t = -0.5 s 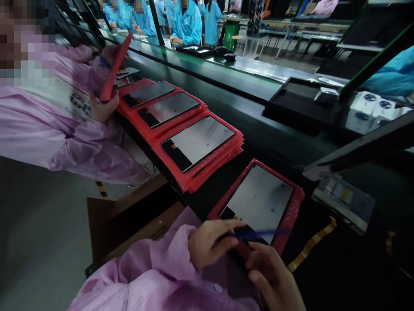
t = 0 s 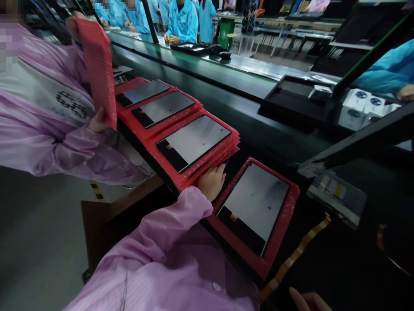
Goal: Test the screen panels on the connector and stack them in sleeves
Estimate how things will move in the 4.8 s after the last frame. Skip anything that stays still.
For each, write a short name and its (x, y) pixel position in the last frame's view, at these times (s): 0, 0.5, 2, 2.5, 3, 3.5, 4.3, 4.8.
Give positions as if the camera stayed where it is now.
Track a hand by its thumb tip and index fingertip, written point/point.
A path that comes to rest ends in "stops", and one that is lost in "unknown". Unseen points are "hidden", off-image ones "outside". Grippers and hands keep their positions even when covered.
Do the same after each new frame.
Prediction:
gold flex ribbon cable: (296, 255) (295, 254) (322, 256) (330, 219) (372, 203) (299, 216) (298, 231) (296, 230)
left hand: (224, 174)/(224, 166) (220, 209)/(214, 190) (229, 219)/(234, 205) (219, 231)/(230, 218) (219, 234)/(234, 223) (238, 244)/(250, 231) (239, 247)/(250, 242) (239, 247)/(247, 239)

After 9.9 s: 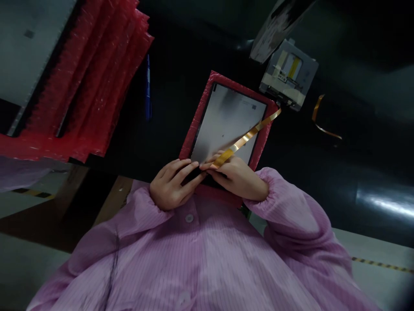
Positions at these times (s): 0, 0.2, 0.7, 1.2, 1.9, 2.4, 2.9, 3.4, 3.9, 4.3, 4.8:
tablet screen panel: (228, 136) (228, 136) (228, 136) (228, 136) (228, 136) (228, 136) (227, 143) (245, 145) (249, 147) (253, 149) (269, 135)
gold flex ribbon cable: (243, 141) (242, 140) (240, 141) (240, 141) (240, 141) (240, 141) (240, 141) (272, 159) (287, 152) (306, 141) (306, 141)
left hand: (195, 181)/(206, 173) (194, 182)/(206, 172) (195, 181)/(205, 171) (194, 182)/(204, 171) (188, 177)/(197, 163) (191, 164)/(196, 143) (198, 152)/(200, 130) (197, 146)/(210, 126) (199, 162)/(204, 140) (222, 165)/(261, 97) (230, 176)/(280, 121)
right hand: (208, 170)/(198, 172) (208, 170)/(197, 172) (219, 181)/(216, 167) (206, 188)/(206, 172) (209, 185)/(214, 171) (210, 180)/(232, 161) (209, 179)/(228, 158) (233, 186)/(247, 164) unknown

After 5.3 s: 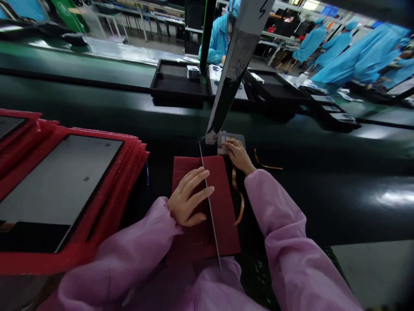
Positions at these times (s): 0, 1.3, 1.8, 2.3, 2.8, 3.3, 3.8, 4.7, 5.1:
tablet screen panel: (210, 200) (213, 204) (214, 197) (225, 183) (201, 177) (196, 175) (200, 178) (200, 176) (205, 177)
left hand: (206, 221)/(215, 188) (202, 223)/(218, 181) (203, 221)/(218, 181) (176, 162)/(203, 163) (167, 165)/(200, 163) (161, 164)/(197, 168) (166, 167)/(198, 167) (166, 164)/(203, 164) (169, 169)/(200, 166)
right hand: (228, 149)/(220, 144) (230, 142)/(224, 136) (213, 166)/(206, 153) (239, 152)/(228, 144) (201, 195)/(197, 168) (212, 198)/(214, 179) (190, 225)/(192, 204) (203, 208)/(204, 188) (197, 195)/(193, 172)

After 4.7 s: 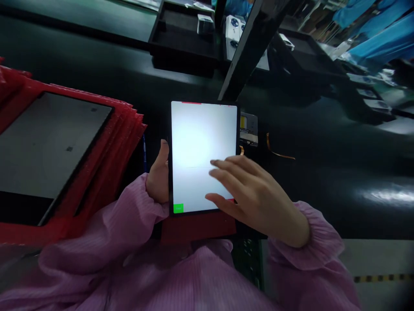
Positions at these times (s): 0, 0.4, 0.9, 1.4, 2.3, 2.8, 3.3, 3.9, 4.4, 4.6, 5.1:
tablet screen panel: (204, 158) (209, 160) (205, 158) (213, 167) hidden hidden hidden (204, 158) (204, 158) (204, 158) (210, 156)
clear protective film: hidden hidden hidden (215, 166) (214, 211) (216, 214) (219, 189) (210, 154) (216, 153) (218, 152) (222, 150)
left hand: (164, 140)/(209, 144) (168, 147)/(204, 147) (162, 142)/(200, 142) (174, 147)/(209, 153) unknown
right hand: (205, 196)/(207, 173) (198, 179)/(196, 153) (218, 178)/(215, 159) (266, 128)/(262, 137) (285, 257)/(283, 259) (287, 266)/(284, 265) (262, 212)/(263, 221) (232, 111)/(234, 121) (247, 107)/(244, 120) (248, 110)/(246, 121) (246, 125)/(244, 108)

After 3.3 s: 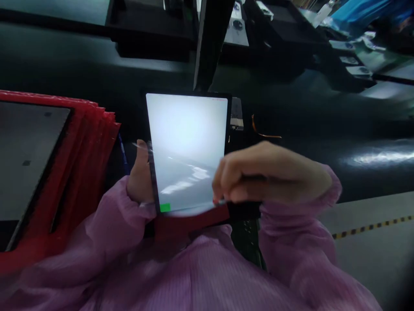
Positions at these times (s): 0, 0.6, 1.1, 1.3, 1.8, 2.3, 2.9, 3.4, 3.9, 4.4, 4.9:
tablet screen panel: hidden (186, 150) (186, 151) (187, 150) (190, 148) (188, 144) (188, 142) (188, 142) (186, 143) (180, 144) (178, 141)
clear protective film: (186, 183) (182, 145) (187, 144) (189, 142) (196, 139) (214, 158) (230, 152) (234, 149) hidden hidden hidden
right hand: (231, 200)/(234, 208) (199, 94)/(199, 105) (212, 86)/(208, 102) (213, 90)/(210, 102) (215, 108)/(210, 89) (236, 125)/(242, 127) (233, 113)/(242, 112) (229, 99)/(239, 105) (177, 144)/(172, 113) (178, 152)/(165, 147) (203, 130)/(191, 111)

